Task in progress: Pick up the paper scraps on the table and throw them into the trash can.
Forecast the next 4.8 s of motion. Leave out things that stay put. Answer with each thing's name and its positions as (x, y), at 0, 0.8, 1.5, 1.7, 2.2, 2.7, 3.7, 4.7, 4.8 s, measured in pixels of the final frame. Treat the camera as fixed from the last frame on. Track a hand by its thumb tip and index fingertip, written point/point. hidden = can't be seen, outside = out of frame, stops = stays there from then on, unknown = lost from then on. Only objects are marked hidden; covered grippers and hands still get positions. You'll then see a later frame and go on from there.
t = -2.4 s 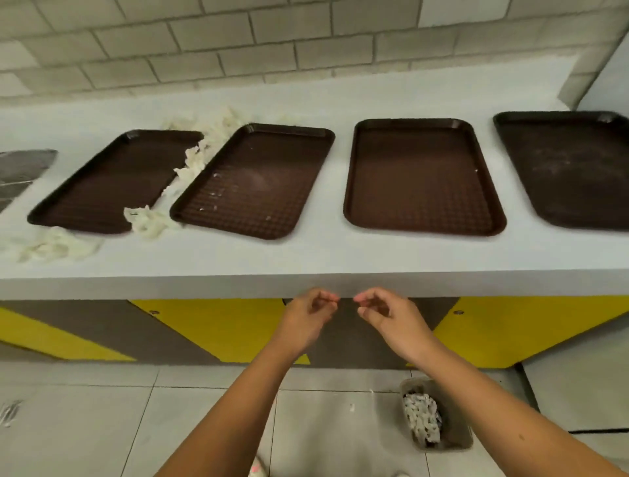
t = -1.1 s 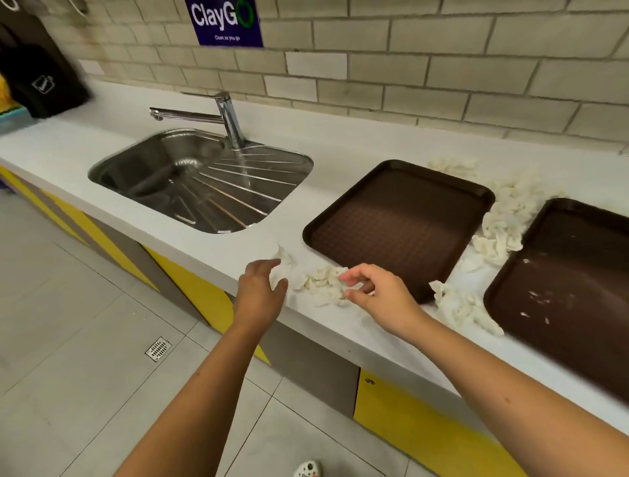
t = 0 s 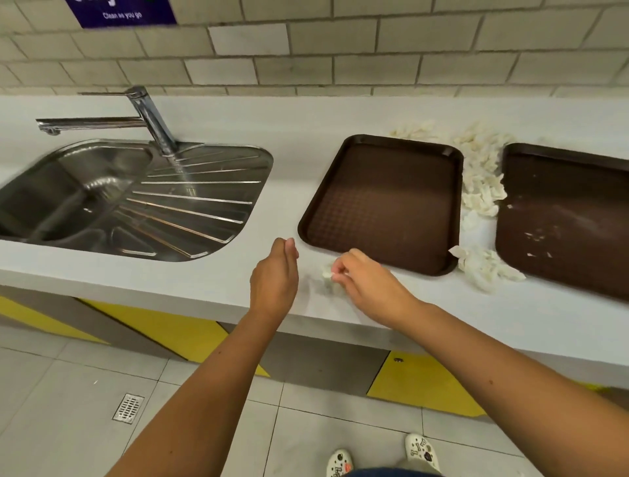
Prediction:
left hand: (289, 240)/(290, 254) (609, 257)/(565, 289) outside outside outside outside outside (455, 345)/(460, 343) (434, 332)/(438, 330)
right hand: (334, 272)/(335, 274) outside outside outside outside outside outside (528, 342)/(524, 322) (499, 328)/(493, 309)

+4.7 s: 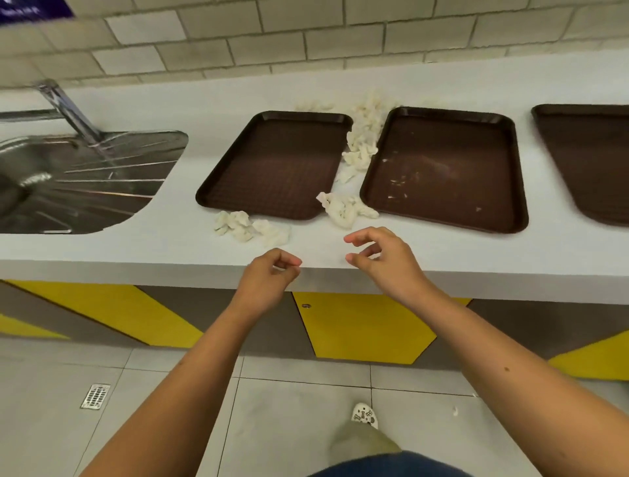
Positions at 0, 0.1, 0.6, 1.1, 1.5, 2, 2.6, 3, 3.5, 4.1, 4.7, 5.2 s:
crumpled white paper scrap: (240, 225) (240, 225) (240, 225) (245, 234) (277, 213) (450, 273) outside outside outside hidden hidden hidden
white paper scrap: (271, 233) (271, 233) (271, 233) (280, 229) (381, 270) (542, 335) outside outside hidden hidden hidden hidden
left hand: (298, 266)/(302, 264) (284, 259)/(287, 257) (221, 228)/(224, 225) (251, 235)/(249, 230) (285, 212)/(277, 226) (466, 244)/(442, 269) outside outside outside outside outside (447, 297)/(444, 300)
right hand: (347, 255)/(345, 240) (330, 247)/(326, 234) (260, 240)/(260, 222) (276, 229)/(284, 231) (313, 213)/(319, 237) (533, 299)/(516, 304) outside outside outside outside outside (511, 295)/(508, 287)

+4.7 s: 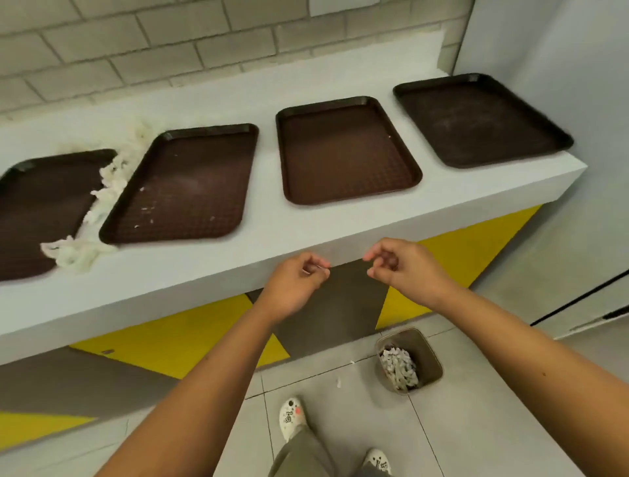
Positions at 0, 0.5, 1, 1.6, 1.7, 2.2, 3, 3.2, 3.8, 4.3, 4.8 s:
small white paper scrap: outside outside outside outside outside outside hidden hidden hidden (394, 281) (419, 311)
left hand: (327, 271)/(330, 270) (101, 323)/(106, 325) outside outside outside outside (8, 261)/outside (99, 261)/(76, 294) (325, 277)/(316, 297) (397, 284)/(399, 284) (423, 318)/(423, 309)
right hand: (371, 274)/(367, 264) (156, 303)/(147, 297) outside outside outside outside (44, 286)/(58, 321) (148, 292)/(159, 323) (386, 308)/(390, 317) (428, 321)/(437, 308) (470, 317)/(474, 311)

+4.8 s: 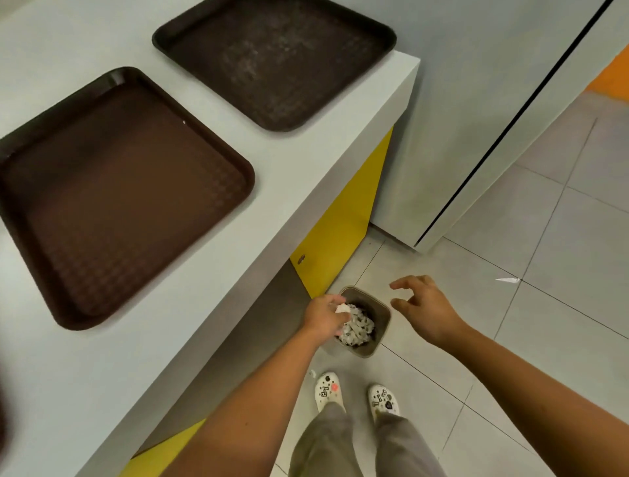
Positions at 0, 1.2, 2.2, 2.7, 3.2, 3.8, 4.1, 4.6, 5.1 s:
crumpled white paper scraps: outside outside outside outside outside outside outside outside (307, 389)
left hand: (350, 319)/(344, 303) outside outside outside outside outside outside outside (270, 322)/(260, 362)
right hand: (393, 296)/(392, 283) outside outside outside outside outside outside (222, 456)/outside (352, 295)/(365, 337)

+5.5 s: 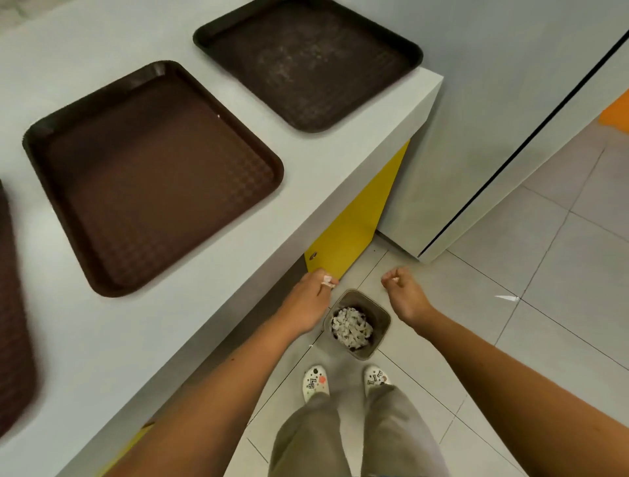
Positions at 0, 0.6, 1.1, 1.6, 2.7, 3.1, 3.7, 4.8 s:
crumpled white paper scraps: (342, 333) (363, 296) hidden hidden hidden hidden hidden hidden
white paper scrap: (327, 282) (342, 291) hidden hidden hidden hidden hidden hidden
left hand: (328, 282)/(337, 285) (350, 297)/(344, 286) (359, 289)/(364, 282) (233, 322)/(238, 311) outside outside outside outside
right hand: (386, 278)/(383, 281) (379, 294)/(384, 281) (398, 273)/(391, 264) (271, 319)/(256, 296) outside outside outside outside

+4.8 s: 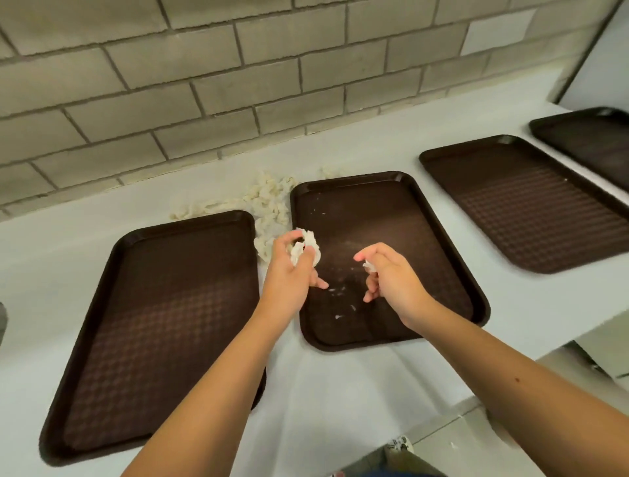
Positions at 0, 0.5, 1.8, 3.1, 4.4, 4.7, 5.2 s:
wad of white paper scraps: (306, 248) (481, 272) outside hidden hidden hidden hidden
left hand: (310, 245)/(304, 233) (470, 247)/(466, 274) outside outside (246, 274)/(253, 270) (245, 259)/(240, 247) (274, 257)/(267, 229)
right hand: (372, 254)/(356, 259) (539, 264)/(534, 300) outside outside (304, 249)/(299, 231) (275, 261)/(271, 222) (280, 241)/(284, 238)

